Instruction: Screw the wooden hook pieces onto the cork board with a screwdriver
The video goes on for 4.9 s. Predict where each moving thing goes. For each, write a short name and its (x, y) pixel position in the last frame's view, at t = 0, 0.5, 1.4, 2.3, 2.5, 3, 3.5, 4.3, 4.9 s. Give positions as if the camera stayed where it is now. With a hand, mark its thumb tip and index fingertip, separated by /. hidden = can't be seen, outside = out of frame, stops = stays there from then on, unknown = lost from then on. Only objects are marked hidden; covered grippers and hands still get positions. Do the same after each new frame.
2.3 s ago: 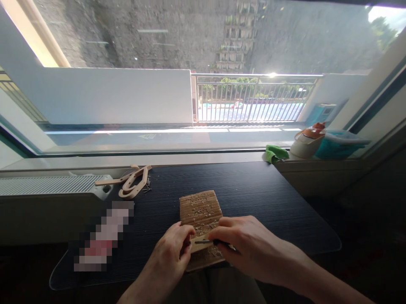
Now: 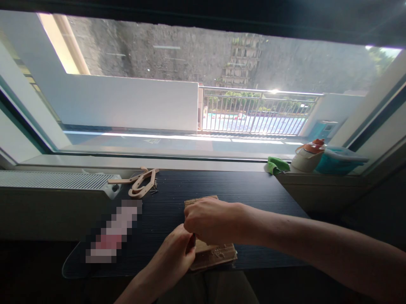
left hand: (190, 245)/(195, 248) (192, 252)/(193, 243) (193, 247)/(186, 251) (193, 247)/(189, 251) (194, 249)/(188, 251) (194, 249)/(184, 253) stops
right hand: (198, 233)/(198, 235) (199, 231)/(198, 235) (195, 236)/(197, 240) (195, 234)/(196, 235) (195, 237)/(197, 236) (189, 238)/(193, 242) (196, 233)/(197, 235) (198, 236)/(199, 236) (194, 239)/(194, 240)

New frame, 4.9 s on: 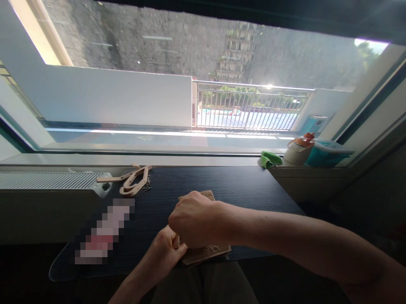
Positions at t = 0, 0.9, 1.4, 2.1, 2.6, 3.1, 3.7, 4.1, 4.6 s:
left hand: (187, 242)/(178, 249) (188, 242)/(176, 247) (188, 244)/(176, 248) (189, 242)/(174, 247) (188, 244)/(179, 247) (190, 243)/(183, 244) (189, 244)/(178, 246) (191, 244)/(176, 250) (191, 240)/(190, 241)
right hand: (186, 235)/(187, 235) (191, 231)/(187, 232) (183, 232)/(183, 227) (188, 232)/(183, 230) (184, 232)/(188, 229) (187, 240)/(192, 240) (187, 239)/(191, 237) (190, 237)/(192, 235) (189, 227)/(192, 226)

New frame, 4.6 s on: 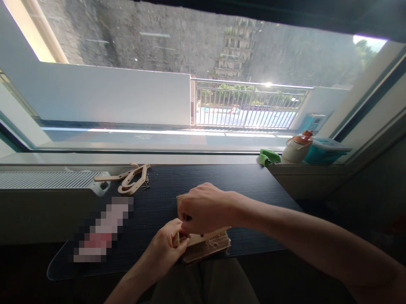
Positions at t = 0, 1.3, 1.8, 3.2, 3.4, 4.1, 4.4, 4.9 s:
black-handled screwdriver: (188, 218) (221, 216) (223, 216) hidden hidden hidden hidden hidden
wooden hook piece: (195, 238) (199, 237) (199, 236) hidden (186, 243) hidden hidden hidden
left hand: (190, 237)/(189, 238) (189, 246)/(190, 241) (191, 245)/(191, 243) unknown
right hand: (188, 224)/(191, 224) (226, 220)/(218, 217) (227, 220)/(219, 219) (189, 241)/(192, 237) (190, 242)/(190, 235) (189, 239)/(191, 240) (190, 243)/(197, 242) (193, 238)/(197, 238)

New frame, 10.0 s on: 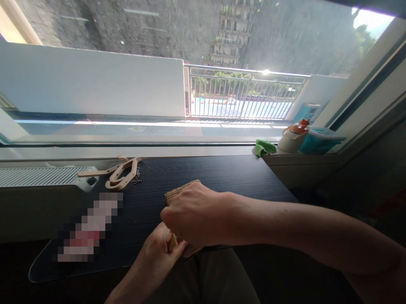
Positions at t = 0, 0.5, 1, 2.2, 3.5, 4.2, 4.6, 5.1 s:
right hand: (181, 238)/(188, 233) (183, 234)/(187, 234) (185, 242)/(187, 234) (184, 230)/(190, 234) (179, 239)/(180, 235) (185, 232)/(184, 230) (178, 228)/(183, 226) (183, 230)/(184, 229)

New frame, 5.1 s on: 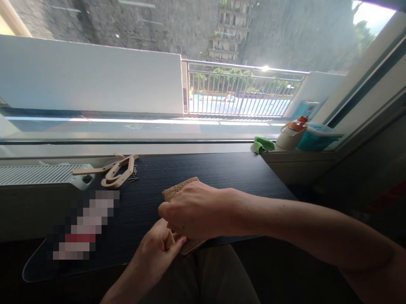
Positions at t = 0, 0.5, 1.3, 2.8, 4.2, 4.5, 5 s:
black-handled screwdriver: hidden hidden hidden hidden (212, 165) (206, 178) (215, 191)
wooden hook piece: (178, 236) hidden hidden hidden (189, 205) (191, 206) (193, 211)
brown cork board: (190, 214) (190, 214) (190, 214) (190, 214) (200, 196) (201, 199) (203, 217)
left hand: (181, 238)/(166, 250) (179, 238)/(165, 251) (177, 240)/(166, 253) (177, 240)/(172, 251) (180, 213)/(180, 204) (185, 216)/(183, 206) (186, 219)/(184, 207)
right hand: (180, 229)/(181, 227) (180, 232)/(180, 231) (177, 235)/(180, 233) (181, 231)/(182, 239) (213, 167)/(210, 164) (207, 180)/(204, 176) (211, 194)/(208, 188)

